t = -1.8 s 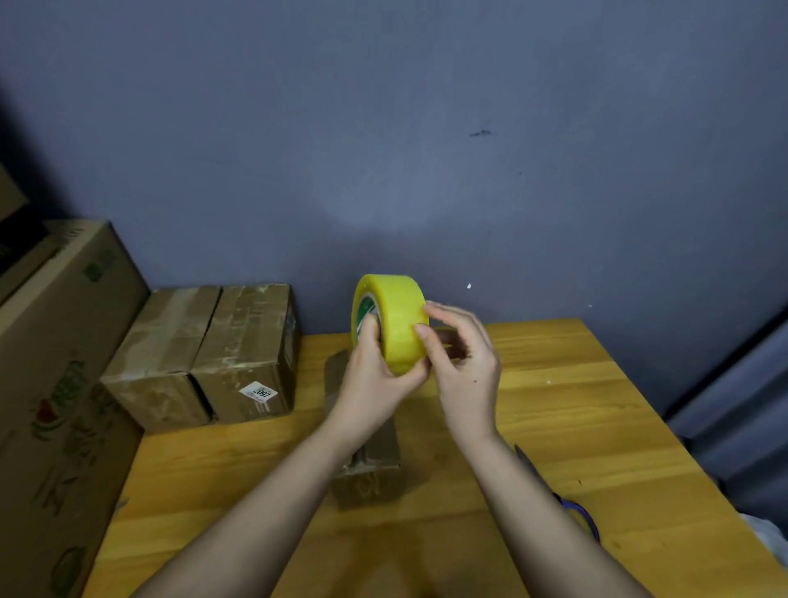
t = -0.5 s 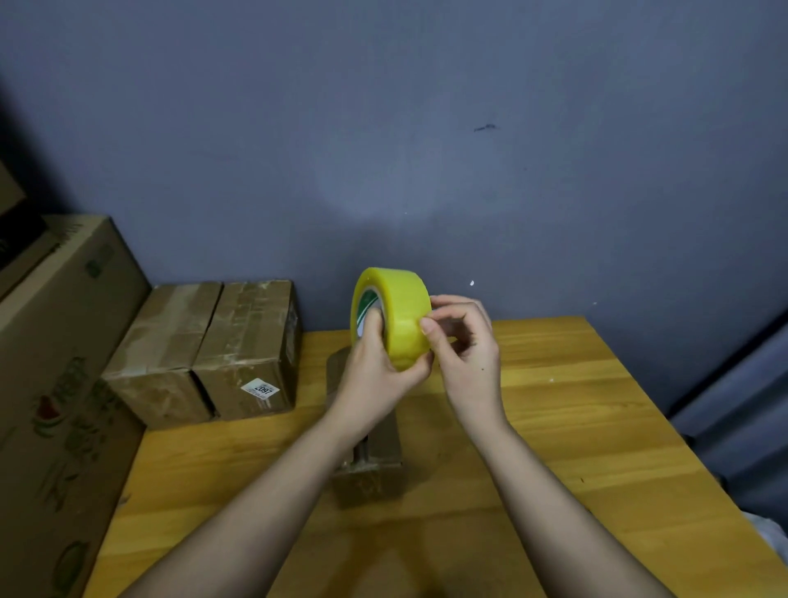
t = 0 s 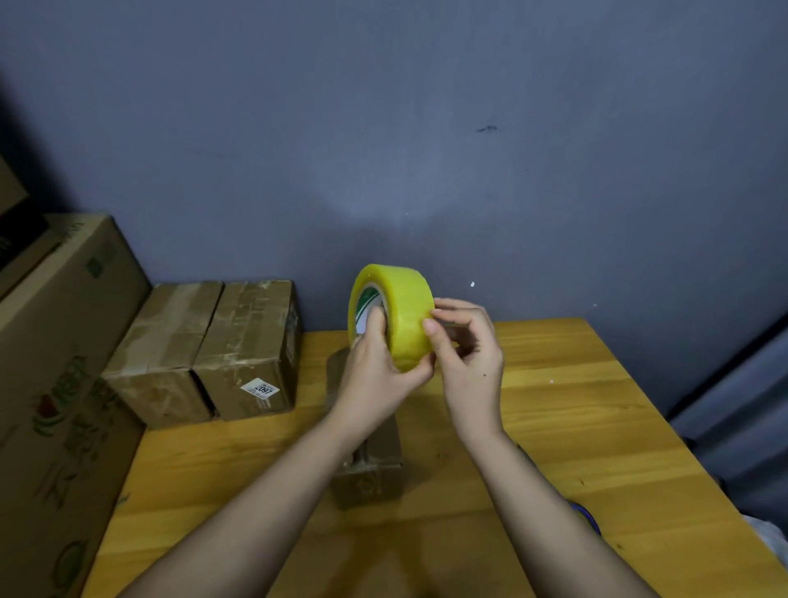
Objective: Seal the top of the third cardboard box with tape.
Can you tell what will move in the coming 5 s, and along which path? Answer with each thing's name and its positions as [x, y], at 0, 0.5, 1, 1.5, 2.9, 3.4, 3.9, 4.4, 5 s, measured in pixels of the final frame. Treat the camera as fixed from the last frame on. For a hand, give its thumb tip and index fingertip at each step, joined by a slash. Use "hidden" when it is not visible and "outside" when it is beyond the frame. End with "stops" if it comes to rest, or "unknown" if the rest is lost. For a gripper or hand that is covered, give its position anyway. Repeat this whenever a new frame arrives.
yellow packing tape roll: [392, 314] [391, 319] [391, 318] [393, 317] [438, 322] [444, 317] stops
left hand: [438, 348]/[399, 304] [436, 349]/[398, 328] [436, 353]/[399, 318] [435, 349]/[407, 321] [423, 309]/[452, 303] [433, 324]/[457, 301] [421, 319]/[455, 304] [423, 313]/[453, 295] [456, 349]/[450, 307]
right hand: [429, 320]/[432, 316] [423, 323]/[423, 305] [427, 324]/[428, 326] [424, 327]/[427, 310] [439, 297]/[475, 258] [448, 291]/[478, 252] [451, 288]/[481, 251] [451, 283]/[479, 248] [452, 280]/[462, 248]

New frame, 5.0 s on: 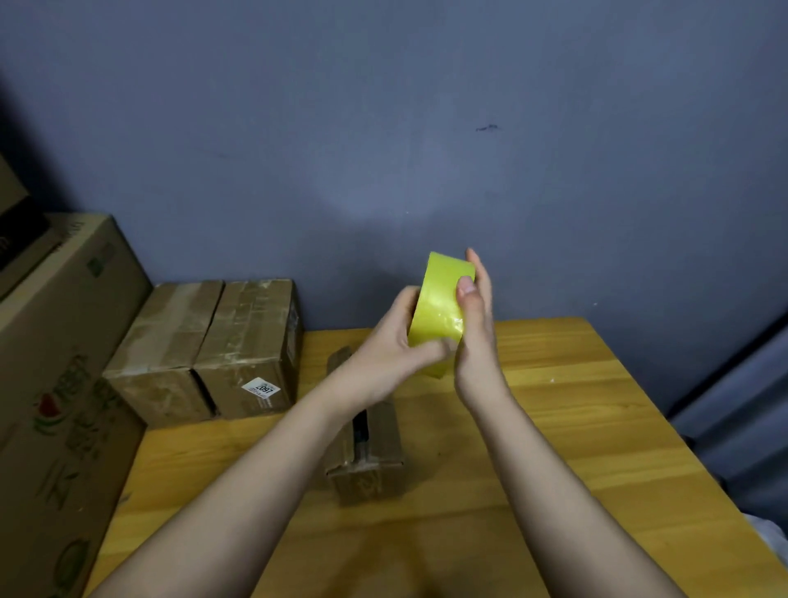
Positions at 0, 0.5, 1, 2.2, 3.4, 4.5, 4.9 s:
yellow packing tape roll: [441, 312] [408, 306] [399, 310] [408, 364] [408, 379] [356, 374] [363, 382]
left hand: [457, 347]/[451, 305] [441, 346]/[420, 301] [439, 352]/[411, 313] [444, 374]/[435, 353] [440, 376]/[433, 368] [397, 354]/[378, 353] [374, 363]/[387, 370]
right hand: [453, 279]/[463, 247] [416, 304]/[418, 296] [413, 313]/[421, 310] [422, 325]/[423, 321] [437, 350]/[435, 337] [387, 324]/[392, 320] [400, 306]/[409, 303]

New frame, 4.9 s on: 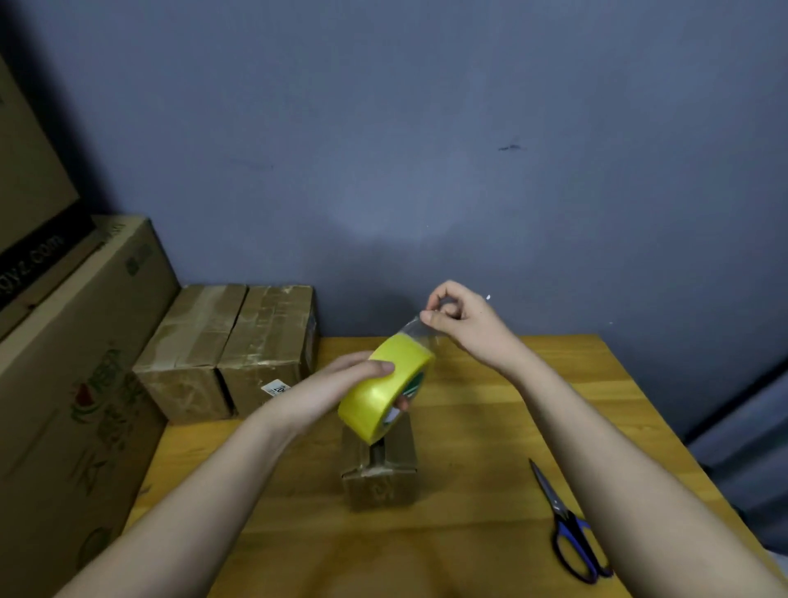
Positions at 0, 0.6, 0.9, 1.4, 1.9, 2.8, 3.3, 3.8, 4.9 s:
yellow packing tape roll: [385, 386] [367, 378] [365, 374] [344, 378] [350, 433] [356, 428] [352, 436] [363, 449] [379, 423]
left hand: [396, 368]/[408, 375] [389, 353]/[384, 356] [392, 351]/[378, 357] [367, 340]/[364, 355] [360, 389]/[369, 397] [358, 405]/[366, 407] [347, 384]/[366, 403] [364, 398]/[381, 419] [375, 376]/[396, 405]
right hand: [421, 315]/[431, 312] [390, 309]/[398, 302] [392, 297]/[400, 292] [388, 289]/[398, 282] [374, 285]/[380, 279] [367, 310]/[370, 310] [377, 350]/[377, 354] [379, 351]/[382, 354] [363, 349]/[366, 349]

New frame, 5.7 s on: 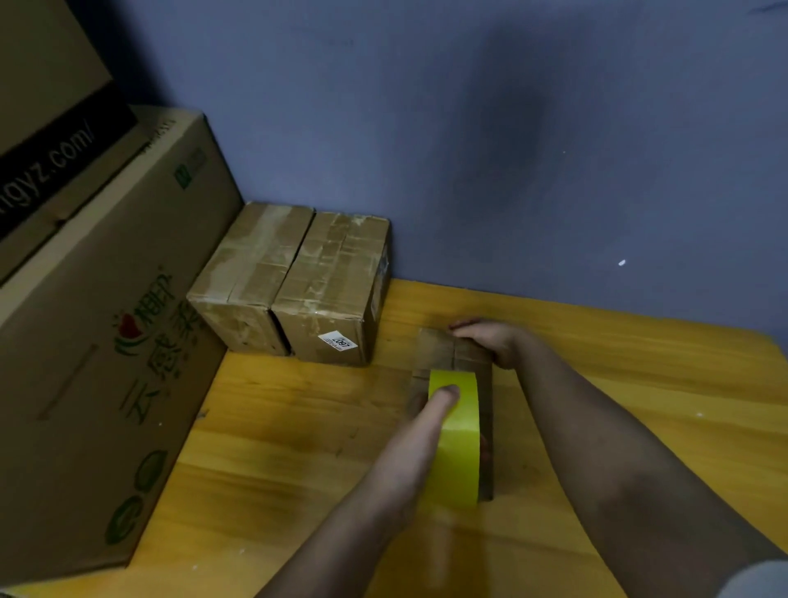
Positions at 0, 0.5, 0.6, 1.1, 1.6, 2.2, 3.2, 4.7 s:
yellow packing tape roll: [452, 438] [455, 438] [458, 438] [468, 446] [465, 442] [524, 429] [539, 460] [601, 530]
small narrow cardboard box: [453, 369] [453, 369] [453, 369] [453, 369] [434, 413] [464, 437] [467, 429] [477, 431]
left hand: [470, 377]/[468, 398] [469, 382]/[477, 406] [466, 389]/[482, 409] [478, 386]/[490, 429] [394, 400]/[468, 337] [429, 425]/[462, 331] [430, 432]/[480, 356] [471, 479]/[526, 391]
right hand: [449, 334]/[444, 330] [458, 322]/[449, 332] [457, 321]/[453, 334] [418, 486]/[452, 446] [427, 482]/[458, 443] [523, 453]/[549, 417] [533, 479]/[562, 437] [595, 542]/[602, 466]

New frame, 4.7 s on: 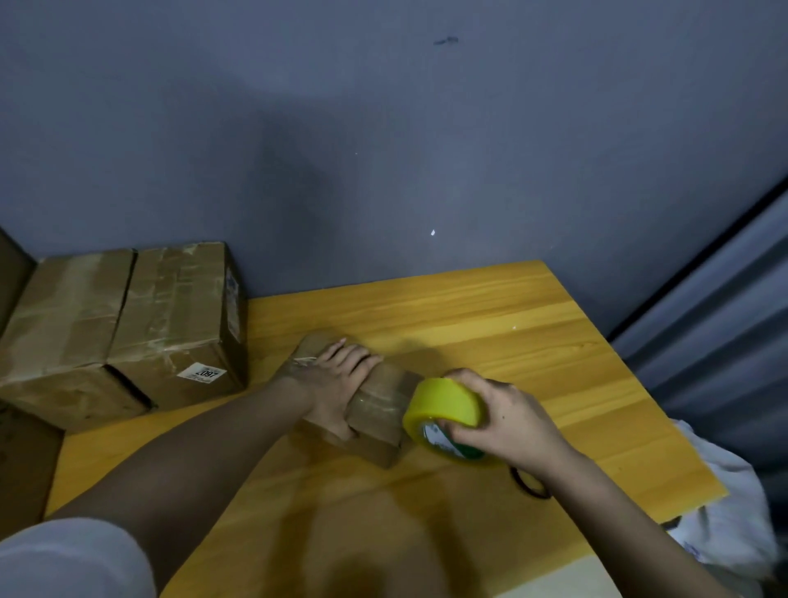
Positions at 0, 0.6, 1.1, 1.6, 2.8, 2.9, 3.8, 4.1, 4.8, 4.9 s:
yellow packing tape roll: [446, 418] [445, 419] [446, 395] [454, 414] [401, 449] [394, 451] [379, 485] [374, 483] stops
blue-handled scissors: [527, 478] [527, 478] [527, 478] [527, 478] [527, 478] [527, 478] [527, 478] [527, 478] [524, 448] [527, 451]
small narrow cardboard box: [357, 398] [356, 399] [355, 398] [356, 399] [356, 367] stops
left hand: [362, 438]/[385, 350] [363, 439]/[386, 351] [364, 438]/[385, 350] [366, 438]/[386, 350] [373, 409]/[398, 364] [394, 384]/[395, 347] [399, 384]/[391, 334] [395, 382]/[390, 335] [377, 382]/[366, 346] [374, 384]/[364, 347]
right hand: [440, 425]/[439, 376] [440, 429]/[439, 378] [440, 409]/[433, 355] [446, 420]/[444, 374] [384, 481]/[409, 426] [372, 488]/[393, 446] [374, 442]/[365, 474] [371, 444]/[363, 468] [524, 453]/[541, 440] [521, 458]/[556, 448]

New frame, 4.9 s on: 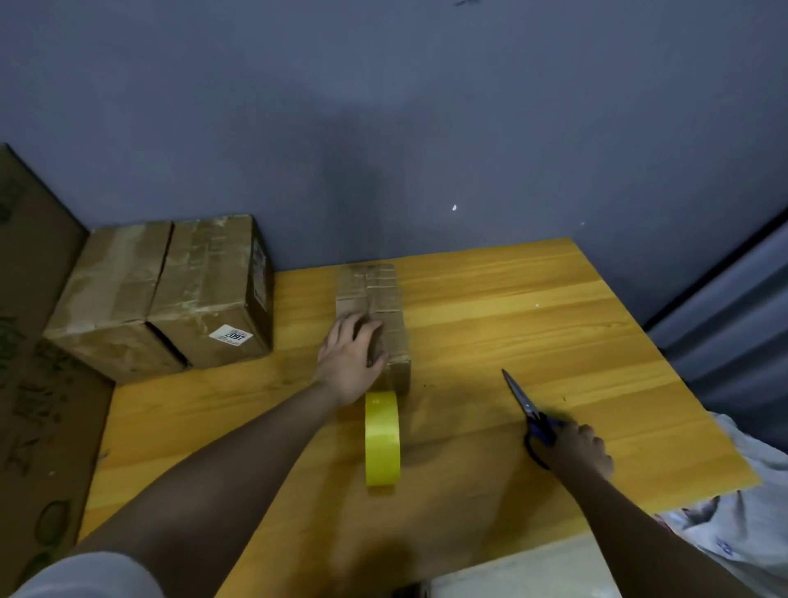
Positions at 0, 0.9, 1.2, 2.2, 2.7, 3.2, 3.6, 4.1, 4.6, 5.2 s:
yellow packing tape roll: [383, 439] [382, 446] [383, 450] [366, 453] [408, 470] [452, 419] [454, 423] [461, 432] [458, 424] [458, 424]
blue-handled scissors: [537, 420] [481, 407] [451, 404] [425, 401] [478, 438] [508, 442] [506, 441] [522, 444] stops
left hand: [386, 349]/[378, 315] [383, 411]/[395, 423] [381, 416]/[397, 431] [378, 417]/[381, 435] [433, 454]/[417, 433] [489, 445]/[472, 417] [486, 450]/[471, 415] [449, 400]/[448, 384] [373, 344]/[382, 315] [380, 370]/[380, 316]
right hand: [534, 430]/[571, 423] [473, 428]/[494, 410] [443, 424]/[462, 403] [423, 417]/[445, 405] [480, 458]/[491, 452] [522, 452]/[533, 439] [517, 449]/[533, 433] [469, 400]/[469, 408] [379, 378]/[373, 393] [381, 395]/[382, 407]

